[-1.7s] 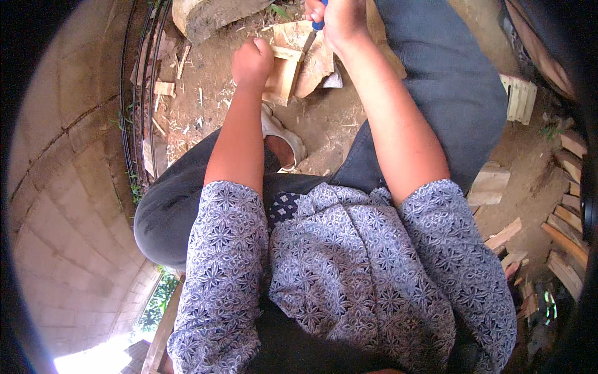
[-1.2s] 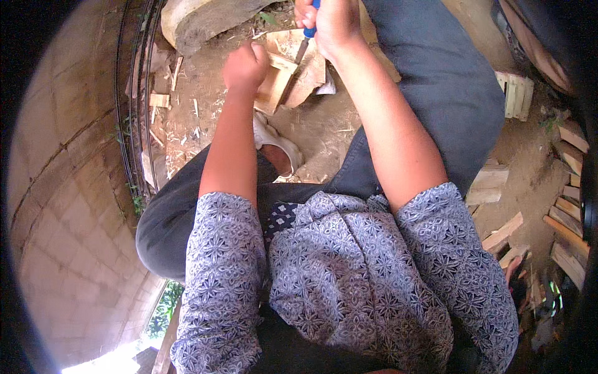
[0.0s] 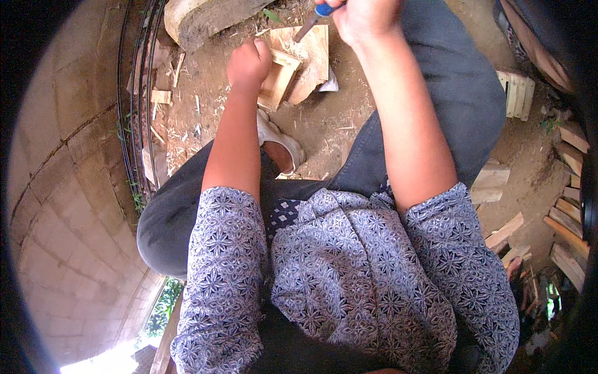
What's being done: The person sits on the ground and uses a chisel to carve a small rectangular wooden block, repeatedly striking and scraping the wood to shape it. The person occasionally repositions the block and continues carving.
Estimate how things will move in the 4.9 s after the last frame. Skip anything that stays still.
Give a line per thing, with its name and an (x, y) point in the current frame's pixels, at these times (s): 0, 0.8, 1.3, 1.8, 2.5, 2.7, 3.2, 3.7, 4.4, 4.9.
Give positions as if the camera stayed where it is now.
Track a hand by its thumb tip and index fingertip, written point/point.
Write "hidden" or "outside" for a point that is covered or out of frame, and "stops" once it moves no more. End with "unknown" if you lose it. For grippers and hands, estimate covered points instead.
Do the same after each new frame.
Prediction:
blue-handled chisel: (318, 14) (314, 21) (327, 11) (330, 18) (321, 9) (303, 28) (305, 32) (305, 35) (301, 30) (299, 33)
left hand: (259, 41)/(257, 46) (257, 43)/(255, 45) (259, 40)/(257, 40) (249, 50)/(247, 56) (247, 56)/(250, 64) (246, 56)/(248, 65) (245, 55)/(248, 65) (243, 59)/(246, 67) (246, 56)/(249, 63) (246, 55)/(248, 63)
right hand: outside outside outside outside outside outside outside outside outside outside/(290, 0)

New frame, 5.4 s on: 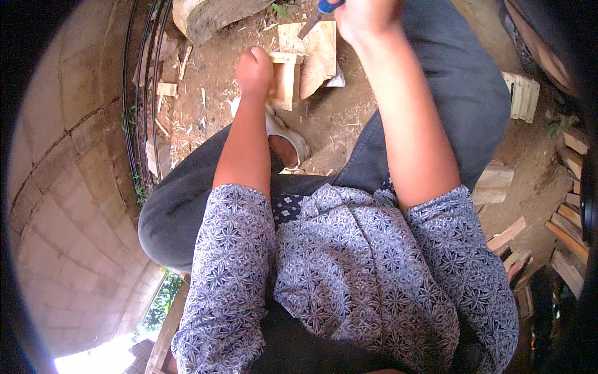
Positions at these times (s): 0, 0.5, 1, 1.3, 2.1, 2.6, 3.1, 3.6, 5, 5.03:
blue-handled chisel: (321, 10) (309, 33) (306, 35) (311, 30) (308, 25) (305, 33) (306, 33) (309, 30) (311, 20) (315, 13)
right hand: outside outside/(300, 2) outside/(305, 0) outside outside outside outside/(296, 2) outside outside outside

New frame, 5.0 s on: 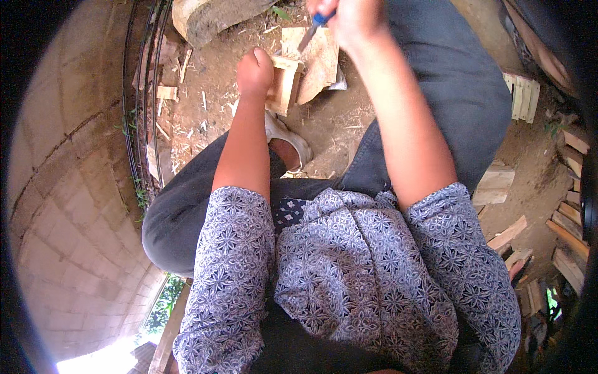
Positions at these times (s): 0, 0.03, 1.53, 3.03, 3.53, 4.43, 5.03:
blue-handled chisel: (316, 22) (320, 15) (311, 40) (318, 13) (314, 11) (313, 16) (304, 40)
right hand: outside outside outside/(299, 5) outside outside outside outside/(292, 12)

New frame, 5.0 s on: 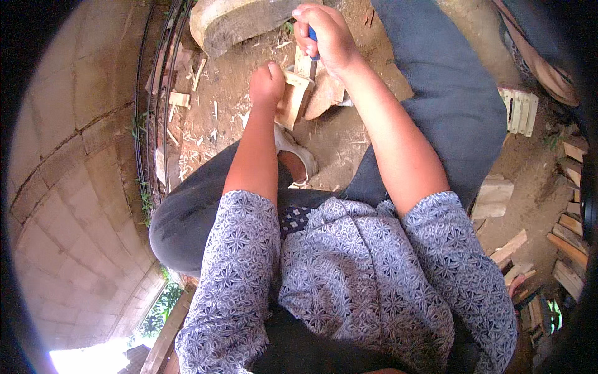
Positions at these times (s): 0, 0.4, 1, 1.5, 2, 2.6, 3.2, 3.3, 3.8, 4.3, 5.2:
small rectangular wooden box: (292, 98) (280, 87) (275, 65) (282, 70) (274, 67) (260, 69) (278, 62) (278, 60) (283, 38) (307, 57) (303, 81)
blue-handled chisel: (314, 58) (352, 21) (323, 29) (326, 26) (339, 19) (327, 15) (311, 28) (317, 22) (327, 29) (347, 75) (336, 68)
left hand: (274, 61)/(276, 67) (252, 51)/(267, 53) (242, 13)/(273, 15) (265, 8)/(295, 14) (262, 15)/(289, 19) (252, 12)/(276, 14) (249, 17)/(273, 17) (251, 16)/(276, 18) (245, 8)/(264, 7) (277, 31)/(276, 17) (287, 66)/(287, 58)
right hand: (301, 12)/(303, 31) outside (273, 47)/(285, 47) (284, 36)/(282, 47) (294, 26)/(294, 36) (273, 30)/(284, 27) (276, 42)/(280, 43) (279, 33)/(285, 36) (284, 31)/(291, 12) (329, 41)/(334, 41) (313, 63)/(318, 63)

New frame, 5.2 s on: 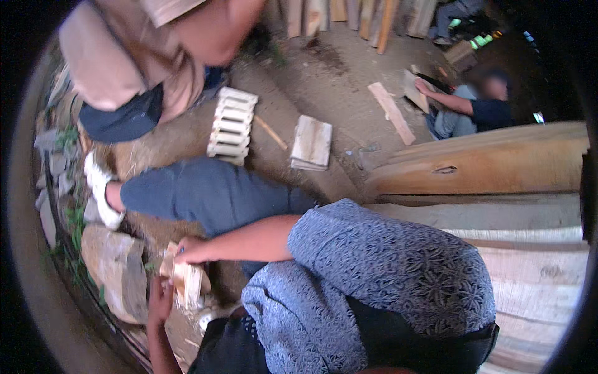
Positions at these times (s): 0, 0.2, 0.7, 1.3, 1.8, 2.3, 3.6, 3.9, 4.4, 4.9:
small rectangular wooden box: (185, 279) (181, 274) (171, 270) (166, 268) (189, 265) (188, 268) (187, 271) (185, 274) (186, 285) (181, 282)
blue-handled chisel: (184, 252) (192, 250) (214, 244) (173, 250) (155, 280) (164, 266) (167, 246) (162, 245) (152, 245) (157, 255)
left hand: (168, 284)/(165, 279) (179, 284)/(170, 276) (173, 278)/(166, 263) (162, 275)/(145, 264) (179, 276)/(170, 273) (177, 276)/(166, 270) (176, 280)/(160, 270) (196, 293)/(172, 266) (190, 297)/(177, 279) (188, 290)/(177, 281)
right hand: (173, 267)/(177, 261) (174, 256)/(178, 252) (170, 237)/(181, 239) (139, 220)/(148, 228) (125, 258)/(137, 264) (134, 237)/(154, 246) (134, 219)/(150, 229) (134, 219)/(144, 229) (124, 224)/(133, 225) (133, 239)/(146, 244)

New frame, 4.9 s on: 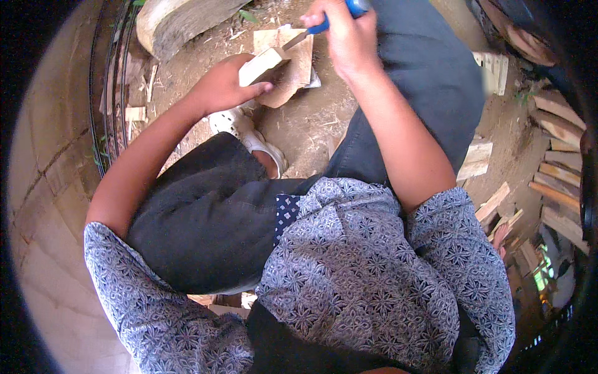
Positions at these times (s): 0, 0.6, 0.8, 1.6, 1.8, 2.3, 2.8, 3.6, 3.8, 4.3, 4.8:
small rectangular wooden box: (262, 71) (260, 71) (258, 71) (240, 65) (239, 56) (250, 50) (256, 45) (243, 44) (243, 51) (260, 48) (256, 51)
blue-handled chisel: (309, 31) (313, 24) (309, 25) (316, 7) (338, 24) (315, 91) (328, 88) (302, 86) (296, 86) (303, 69) (298, 71)
left hand: (261, 87)/(256, 64) (251, 85)/(247, 61) (252, 84)/(247, 61) (231, 61)/(226, 45) (230, 48)/(224, 34) (252, 60)/(232, 23) (251, 76)/(238, 25) (236, 65)/(231, 25) (236, 79)/(232, 27) (244, 62)/(248, 24) (240, 50)/(236, 36)
right hand: outside/(316, 8) outside/(314, 10) outside/(303, 16) outside/(293, 9) (314, 10)/(314, 18) (313, 101)/(322, 68) (316, 91)/(310, 63) (283, 79)/(275, 68) (286, 77)/(282, 64) (295, 64)/(311, 41) (285, 69)/(287, 49)

